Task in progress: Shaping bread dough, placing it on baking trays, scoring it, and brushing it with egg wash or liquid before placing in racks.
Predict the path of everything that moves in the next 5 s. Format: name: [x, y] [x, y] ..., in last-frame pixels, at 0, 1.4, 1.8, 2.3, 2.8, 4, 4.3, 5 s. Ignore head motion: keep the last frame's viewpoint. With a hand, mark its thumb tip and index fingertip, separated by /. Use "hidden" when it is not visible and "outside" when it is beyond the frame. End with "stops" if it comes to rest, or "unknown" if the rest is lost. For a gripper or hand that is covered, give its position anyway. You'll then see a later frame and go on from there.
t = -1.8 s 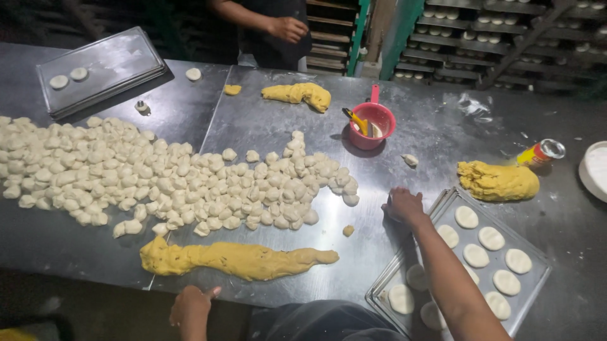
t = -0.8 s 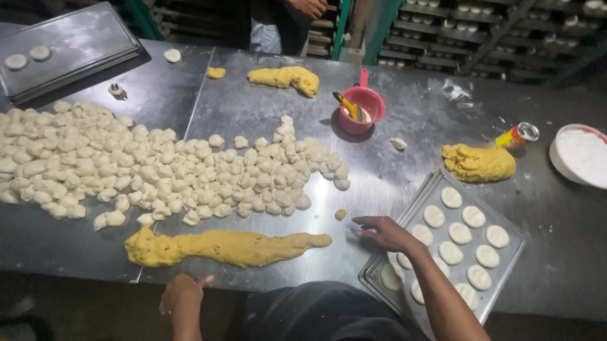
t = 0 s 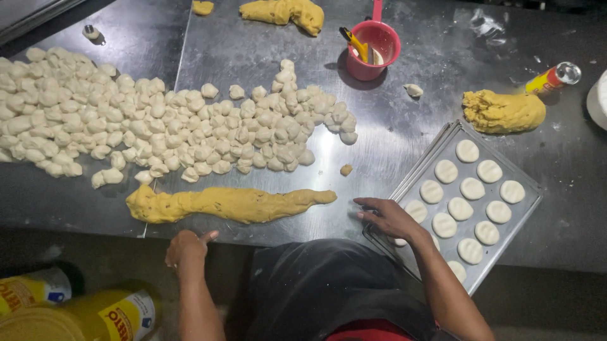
small metal scoring blade: hidden hidden [245, 120] [263, 112] [283, 103] [535, 188] [523, 186] [498, 167]
left hand: [217, 233]/[192, 252] [217, 234]/[191, 248] [216, 232]/[190, 245] [215, 234]/[192, 250] [215, 234]/[192, 253] [240, 278]/[229, 285] [253, 261]/[235, 276] [254, 271]/[242, 278]
right hand: [357, 215]/[354, 201] [346, 216]/[341, 202] [334, 187]/[332, 177] [252, 124]/[235, 114] [287, 106]/[282, 104] [537, 192]/[537, 186] [528, 190]/[528, 185] [499, 170]/[499, 166]

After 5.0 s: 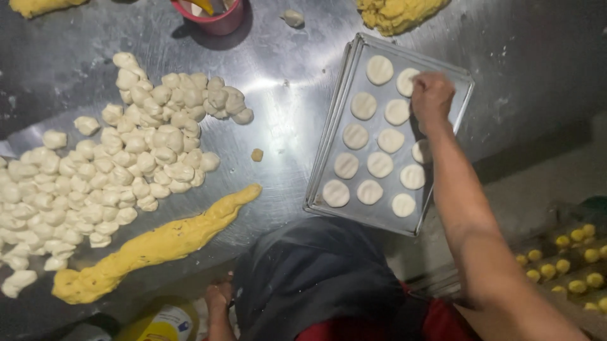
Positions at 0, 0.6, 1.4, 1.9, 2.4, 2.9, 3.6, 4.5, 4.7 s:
small metal scoring blade: [412, 81] [393, 67] [374, 88] [357, 115] [397, 115] [436, 119] [435, 151] [395, 148] [384, 152]
left hand: [230, 272]/[224, 281] [235, 279]/[230, 278] [242, 280]/[236, 281] [235, 277]/[234, 278] [246, 275]/[241, 273] [246, 272]/[239, 272] [246, 266]/[242, 265] [246, 273]/[242, 278] [251, 271]/[246, 270]
right hand: [414, 81]/[413, 77] [398, 66]/[396, 61] [373, 88]/[371, 82] [367, 117]/[364, 112] [403, 117]/[401, 114] [443, 122]/[442, 117] [436, 152]/[434, 148] [395, 150]/[391, 147] [382, 145]/[379, 141]

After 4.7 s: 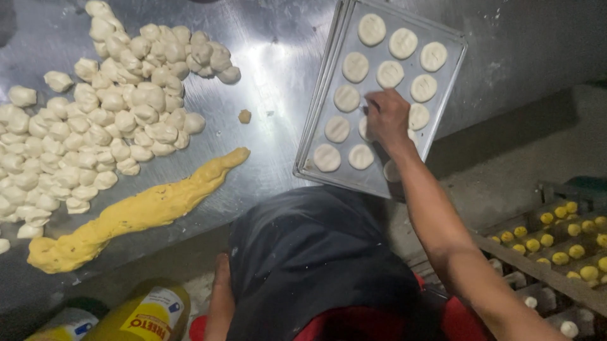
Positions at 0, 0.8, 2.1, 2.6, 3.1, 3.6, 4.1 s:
small metal scoring blade: [373, 109] [333, 125] [364, 155] [380, 127] [376, 138] [404, 147] [401, 170]
right hand: [370, 102]/[367, 97] [339, 131]/[335, 126] [368, 154]/[366, 153] [382, 131]/[378, 126] [384, 141]/[380, 137] [410, 148]/[409, 145] [403, 171]/[401, 170]

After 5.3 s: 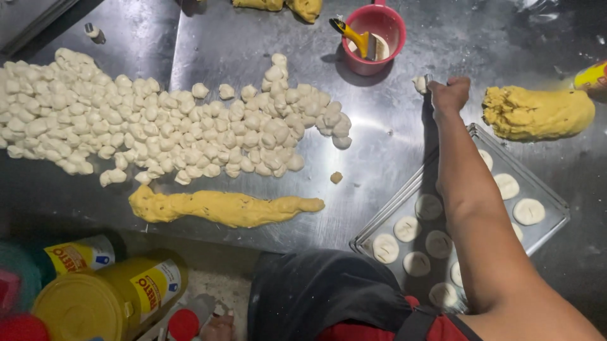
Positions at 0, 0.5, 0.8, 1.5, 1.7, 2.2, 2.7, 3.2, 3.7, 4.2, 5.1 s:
pink plastic dipper: [373, 38] [373, 38] [379, 52] [381, 201] [378, 212] [341, 209] [327, 211] [368, 227] [353, 225] [265, 273] [296, 248]
yellow-handled pastry brush: [356, 38] [356, 38] [356, 38] [375, 213] [406, 199] [359, 212] [344, 209] [388, 231] [461, 235] [522, 169] [450, 269]
left hand: [227, 320]/[225, 330] [336, 83]/[333, 76] [368, 68]/[364, 66] [357, 213]/[352, 208] [355, 224]/[351, 218] [324, 218]/[318, 215] [310, 216]/[302, 212] [348, 235]/[340, 231] [333, 239]/[328, 236] [256, 298]/[247, 295] [278, 271]/[270, 268]
right hand: [432, 84]/[452, 81] [401, 194]/[406, 187] [414, 214]/[420, 206] [374, 224]/[382, 211] [393, 227]/[404, 209] [354, 218]/[352, 218] [331, 215]/[336, 206] [378, 241]/[384, 237] [448, 240]/[459, 233] [511, 180]/[521, 168] [454, 276]/[457, 268]

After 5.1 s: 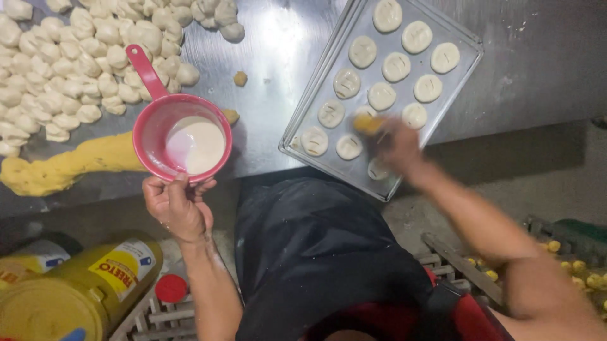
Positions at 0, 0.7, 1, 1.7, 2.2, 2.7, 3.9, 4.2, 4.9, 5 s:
pink plastic dipper: [182, 138] [155, 23] outside outside outside stops
yellow-handled pastry brush: [370, 126] [461, 32] [398, 49] [410, 154] [413, 169] [421, 18] outside outside outside outside
left hand: [180, 173]/[169, 173] [136, 55]/[126, 54] outside outside outside [123, 111]/[123, 110] [122, 182]/[119, 179] [104, 167]/[102, 163] [293, 141]/[284, 141] [294, 142]/[282, 144]
right hand: [374, 132]/[376, 122] [453, 24]/[474, 25] [387, 41]/[398, 42] [385, 144]/[389, 146] [395, 160]/[407, 159] [411, 31]/[423, 24] outside outside [384, 194]/[392, 190] [385, 194]/[395, 193]

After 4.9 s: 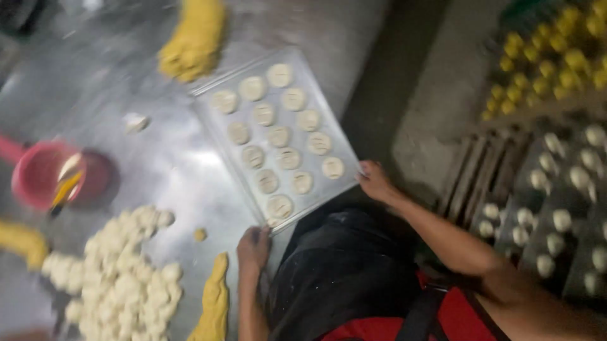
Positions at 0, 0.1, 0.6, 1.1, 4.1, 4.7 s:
metal baking tray with fifteen dough rounds: [278, 137] [274, 138] [246, 157] [354, 132] hidden hidden
left hand: [266, 228]/[262, 233] [265, 229]/[263, 237] [237, 236]/[242, 224] [309, 211]/[313, 189] [490, 140]/[483, 143] [452, 140]/[446, 139]
right hand: [356, 176]/[357, 167] [356, 176]/[361, 167] [314, 239]/[301, 217] [388, 272]/[375, 255] [440, 253]/[442, 254] [468, 202]/[467, 195]

